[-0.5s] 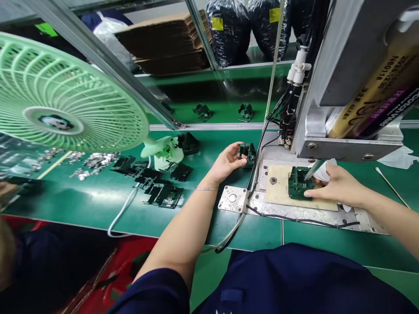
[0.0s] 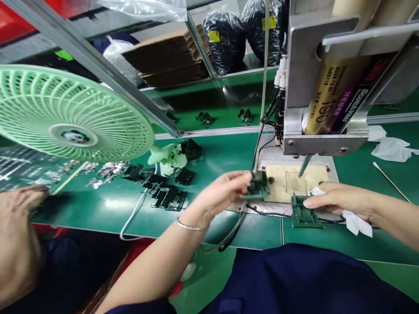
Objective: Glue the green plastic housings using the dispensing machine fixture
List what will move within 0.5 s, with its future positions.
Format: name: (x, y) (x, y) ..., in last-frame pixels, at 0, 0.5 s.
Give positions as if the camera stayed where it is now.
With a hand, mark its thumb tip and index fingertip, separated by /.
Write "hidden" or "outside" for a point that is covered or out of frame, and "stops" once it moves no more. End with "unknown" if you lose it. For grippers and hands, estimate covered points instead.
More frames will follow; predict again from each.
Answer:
green plastic housing: (257, 185) (297, 185)
left hand: (253, 175)/(251, 177) (307, 193)/(293, 173)

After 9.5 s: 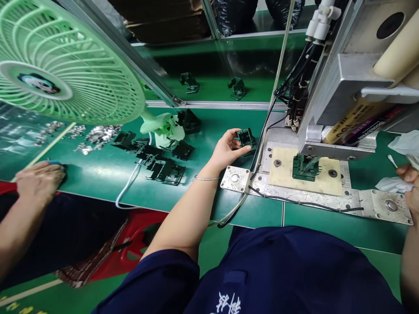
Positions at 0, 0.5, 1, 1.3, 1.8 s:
green plastic housing: (305, 167) (305, 167) (307, 171) (312, 186) (358, 236)
green plastic housing: (245, 139) (247, 138) (239, 136) (268, 178) (308, 171)
crumpled white tissue: (395, 184) (378, 155) (332, 157) (358, 200) (396, 229)
left hand: (252, 149)/(242, 132) (252, 149)/(241, 132) (238, 133)/(232, 129) (273, 166)/(263, 170) (319, 185)/(305, 161)
right hand: (406, 175)/(414, 177) (336, 179)/(357, 166) (307, 174)/(338, 166) (311, 182)/(340, 182) (364, 242)/(377, 241)

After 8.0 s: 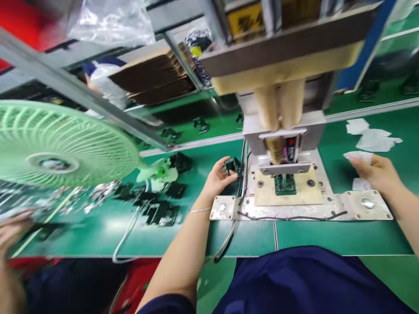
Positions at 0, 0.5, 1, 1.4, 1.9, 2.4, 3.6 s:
green plastic housing: (285, 184) (285, 184) (285, 184) (285, 184) (285, 184) hidden (361, 239)
green plastic housing: (233, 167) (234, 165) (233, 166) (234, 166) (234, 166) (218, 167) (284, 180)
crumpled white tissue: (359, 160) (361, 170) (362, 176) (362, 181) (342, 161) hidden (398, 235)
left hand: (238, 176)/(230, 158) (237, 178)/(229, 156) (237, 179)/(229, 161) (238, 178)/(230, 162) (237, 177)/(230, 162) (216, 169)/(214, 161) (241, 217)/(231, 198)

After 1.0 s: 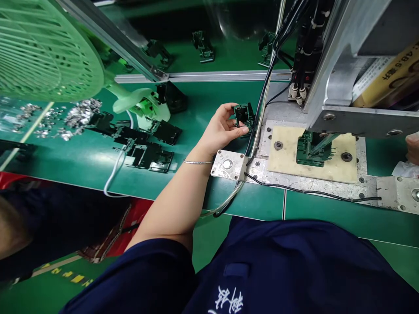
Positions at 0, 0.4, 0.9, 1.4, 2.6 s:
green plastic housing: (313, 149) (313, 149) (313, 149) hidden (397, 232)
green plastic housing: (244, 115) (244, 116) (244, 116) (226, 109) (310, 146)
crumpled white tissue: (412, 162) (409, 168) (399, 138) hidden outside
left hand: (248, 133)/(238, 108) (249, 133)/(239, 109) (247, 131)/(239, 110) (224, 108)/(219, 100) (247, 179)/(240, 155)

